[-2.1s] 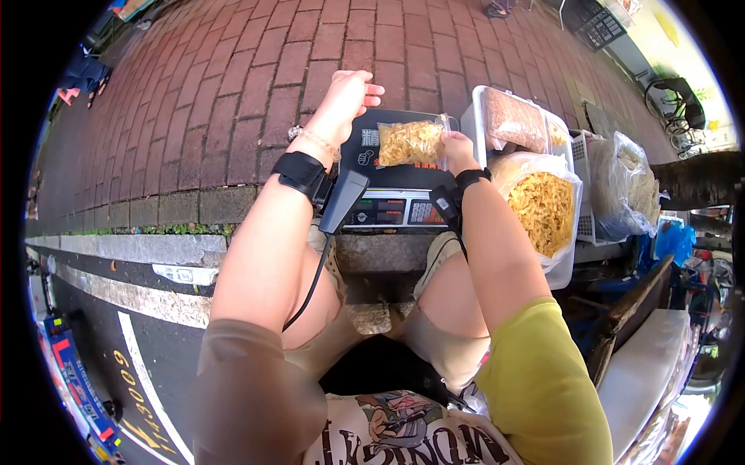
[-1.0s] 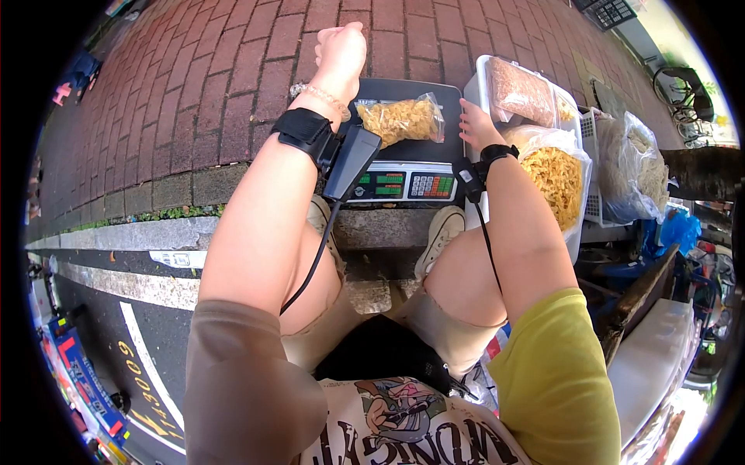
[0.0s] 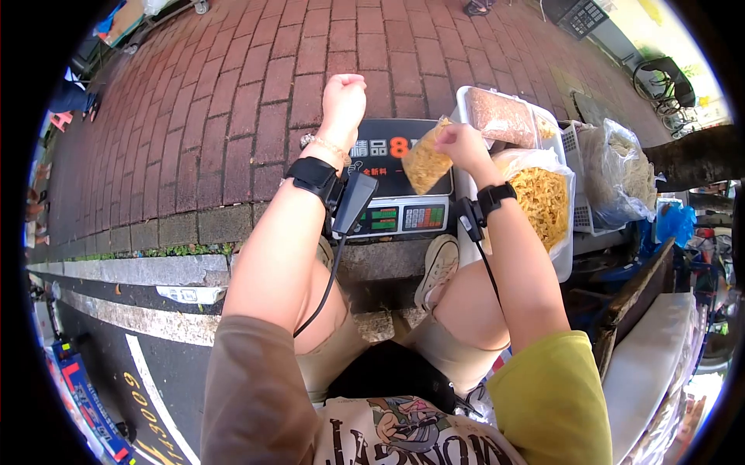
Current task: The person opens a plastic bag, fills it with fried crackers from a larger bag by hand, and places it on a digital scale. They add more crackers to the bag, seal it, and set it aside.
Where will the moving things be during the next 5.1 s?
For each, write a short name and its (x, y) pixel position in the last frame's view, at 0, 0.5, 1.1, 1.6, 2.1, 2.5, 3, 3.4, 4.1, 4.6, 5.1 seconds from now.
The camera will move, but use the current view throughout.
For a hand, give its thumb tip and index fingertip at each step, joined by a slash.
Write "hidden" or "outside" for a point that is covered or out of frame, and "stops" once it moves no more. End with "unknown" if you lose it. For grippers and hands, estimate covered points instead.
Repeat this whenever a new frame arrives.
small clear zip bag of fried crackers: (427, 160) (457, 126) (437, 127) (433, 120) (456, 155) (432, 125) (435, 124) (436, 121) (441, 117) (434, 119) (433, 137)
left hand: (361, 79)/(363, 76) (466, 80)/(464, 75) (438, 76)/(443, 78) (426, 69)/(434, 75) (461, 89)/(474, 88) (406, 59)/(419, 58) (405, 60)/(422, 61) (411, 66)/(413, 64) (418, 61)/(414, 59) (430, 68)/(431, 72) (445, 95)/(443, 98)
right hand: (438, 144)/(443, 140) (506, 119)/(512, 115) (479, 129)/(463, 103) (466, 125)/(476, 114) (492, 106)/(514, 93) (500, 97)/(504, 83) (502, 93)/(500, 86) (509, 93)/(503, 86) (501, 93)/(499, 86) (476, 120)/(492, 91) (429, 142)/(437, 121)

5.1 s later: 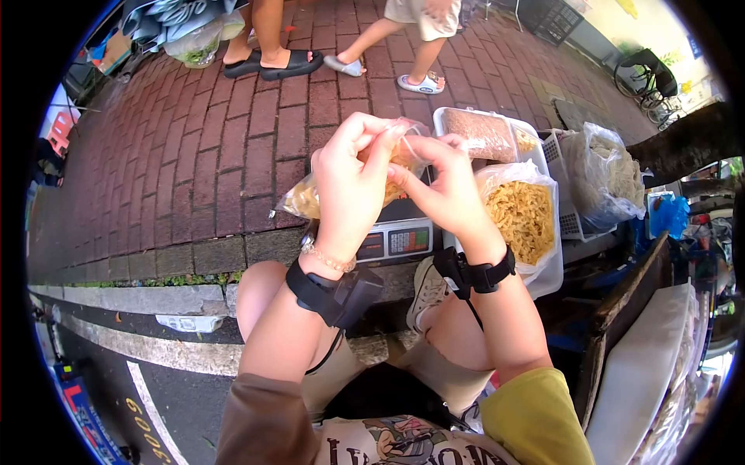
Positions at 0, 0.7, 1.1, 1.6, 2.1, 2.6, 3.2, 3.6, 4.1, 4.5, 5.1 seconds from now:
small clear zip bag of fried crackers: (396, 166) (401, 193) (401, 169) (414, 183) (408, 173) (408, 174) (400, 173) (404, 175) (406, 175) (403, 180) (412, 182)
left hand: (396, 127)/(395, 129) (435, 177)/(424, 137) (433, 169)/(418, 135) (429, 148)/(422, 135) (412, 130)/(410, 118) (404, 125)/(409, 116) (392, 120)/(398, 116) (403, 127)/(407, 126) (409, 134)/(412, 129) (408, 135)/(412, 131) (425, 141)/(421, 144)
right hand: (388, 173)/(396, 150) (411, 138)/(426, 131) (419, 136)/(438, 139) (451, 116)/(460, 117) (446, 125)/(445, 118) (447, 125)/(448, 126) (446, 124)/(447, 120) (440, 129)/(440, 126) (438, 135)/(439, 132) (429, 139)/(431, 135) (439, 142)/(441, 139)

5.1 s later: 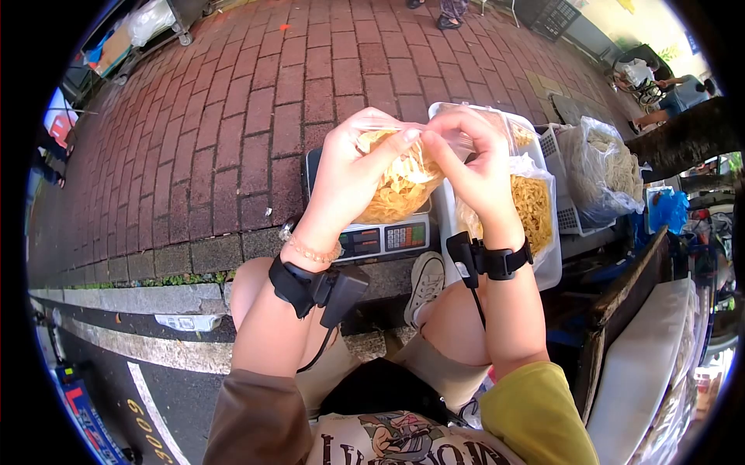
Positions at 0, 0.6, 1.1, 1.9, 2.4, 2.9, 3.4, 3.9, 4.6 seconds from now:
small clear zip bag of fried crackers: (402, 174) (388, 169) (387, 172) (389, 193) (318, 202) (312, 196) (319, 201) (394, 184) (387, 154)
left hand: (413, 133)/(410, 136) (386, 111)/(384, 114) (392, 118)/(394, 116) (389, 129)/(389, 127) (390, 166)/(388, 156) (383, 166)/(384, 155) (389, 171)/(391, 162) (387, 133)/(382, 122) (350, 91)/(333, 89)
right hand: (428, 133)/(430, 130) (414, 132)/(419, 129) (412, 132)/(416, 129) (398, 144)/(405, 139) (401, 159)/(398, 146) (400, 158)/(394, 146) (405, 162)/(395, 150) (392, 147)/(396, 143) (429, 134)/(430, 143)

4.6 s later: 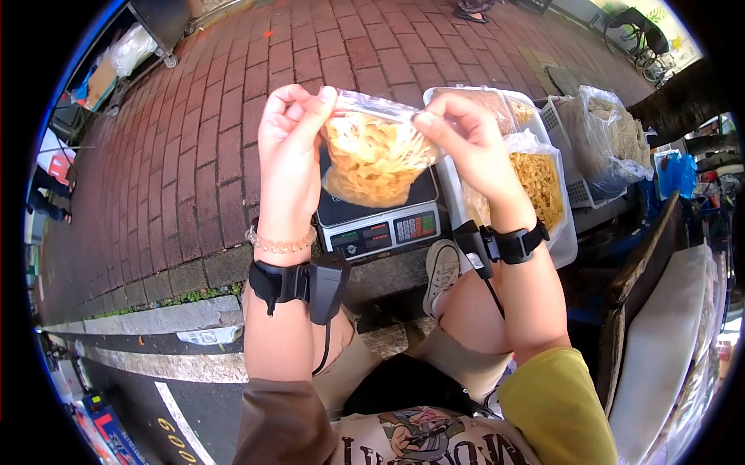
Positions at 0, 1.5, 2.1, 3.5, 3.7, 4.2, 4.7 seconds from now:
small clear zip bag of fried crackers: (375, 149) (386, 130) (385, 119) (379, 126) (381, 127) (378, 141) (383, 137)
left hand: (328, 90)/(311, 91) (387, 111)/(379, 94) (395, 113)/(371, 92) (391, 120)/(366, 90) (391, 118)/(367, 90) (370, 112)/(360, 98) (377, 111)/(365, 96)
right hand: (416, 122)/(419, 132) (393, 125)/(408, 85) (391, 152)/(401, 86) (375, 159)/(395, 87) (379, 151)/(398, 86) (384, 134)/(396, 95) (389, 132)/(394, 100)

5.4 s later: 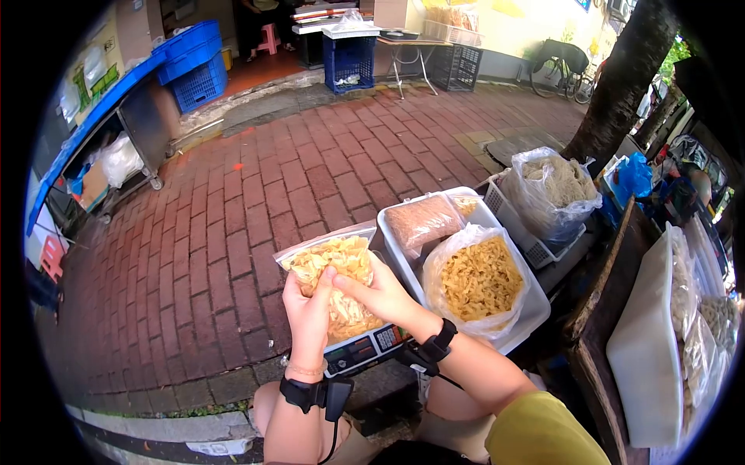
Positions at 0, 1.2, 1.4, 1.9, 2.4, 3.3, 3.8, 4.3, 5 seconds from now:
small clear zip bag of fried crackers: (334, 285) (339, 294) (339, 297) (350, 291) (359, 294) (353, 300) (334, 291) (346, 297) (364, 275)
left hand: (328, 267)/(319, 252) (294, 262)/(305, 257) (304, 263)/(313, 257) (300, 263)/(314, 261) (327, 269)/(330, 266) (344, 276)/(339, 275) (304, 263)/(304, 266) (297, 258)/(310, 262) (367, 278)/(356, 259)
right hand: (337, 277)/(337, 250) (332, 297)/(333, 258) (335, 289)/(337, 252) (364, 250)/(356, 250) (356, 259)/(350, 258) (352, 277)/(354, 273) (353, 265)/(367, 262) (352, 271)/(347, 259) (357, 260)/(360, 236)

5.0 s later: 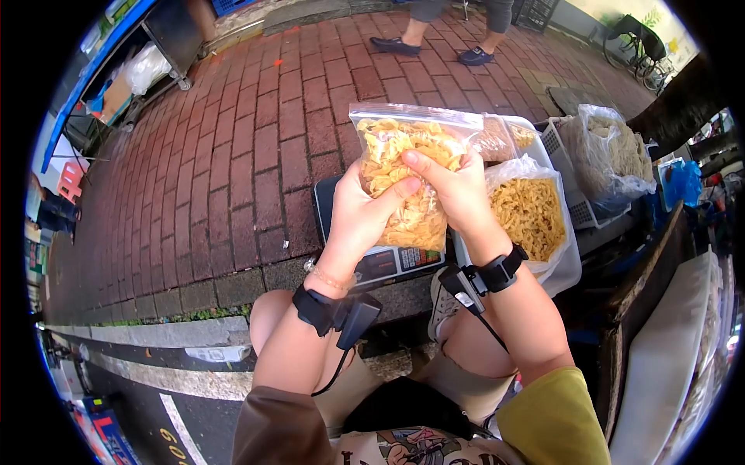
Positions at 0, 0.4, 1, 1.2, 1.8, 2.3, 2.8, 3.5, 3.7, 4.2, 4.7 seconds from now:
small clear zip bag of fried crackers: (410, 177) (380, 166) (400, 150) (423, 162) (549, 159) (526, 141) stops
left hand: (417, 178)/(405, 154) (375, 154)/(373, 149) (399, 156)/(381, 129) (417, 174)/(414, 136) (389, 199)/(373, 155) (379, 207)/(371, 174) (389, 216)/(380, 192) (370, 242)/(361, 219) (384, 242)/(376, 218) (460, 267)/(463, 246) (453, 271)/(452, 254)
right hand: (409, 152)/(416, 126) (395, 169)/(391, 153) (416, 156)/(483, 88) (439, 179)/(427, 116) (565, 157)/(560, 159) (558, 143)/(557, 146) (545, 174)/(541, 169) (487, 292)/(487, 278) (489, 293)/(490, 287) (494, 301)/(499, 301) (499, 295)/(496, 282)

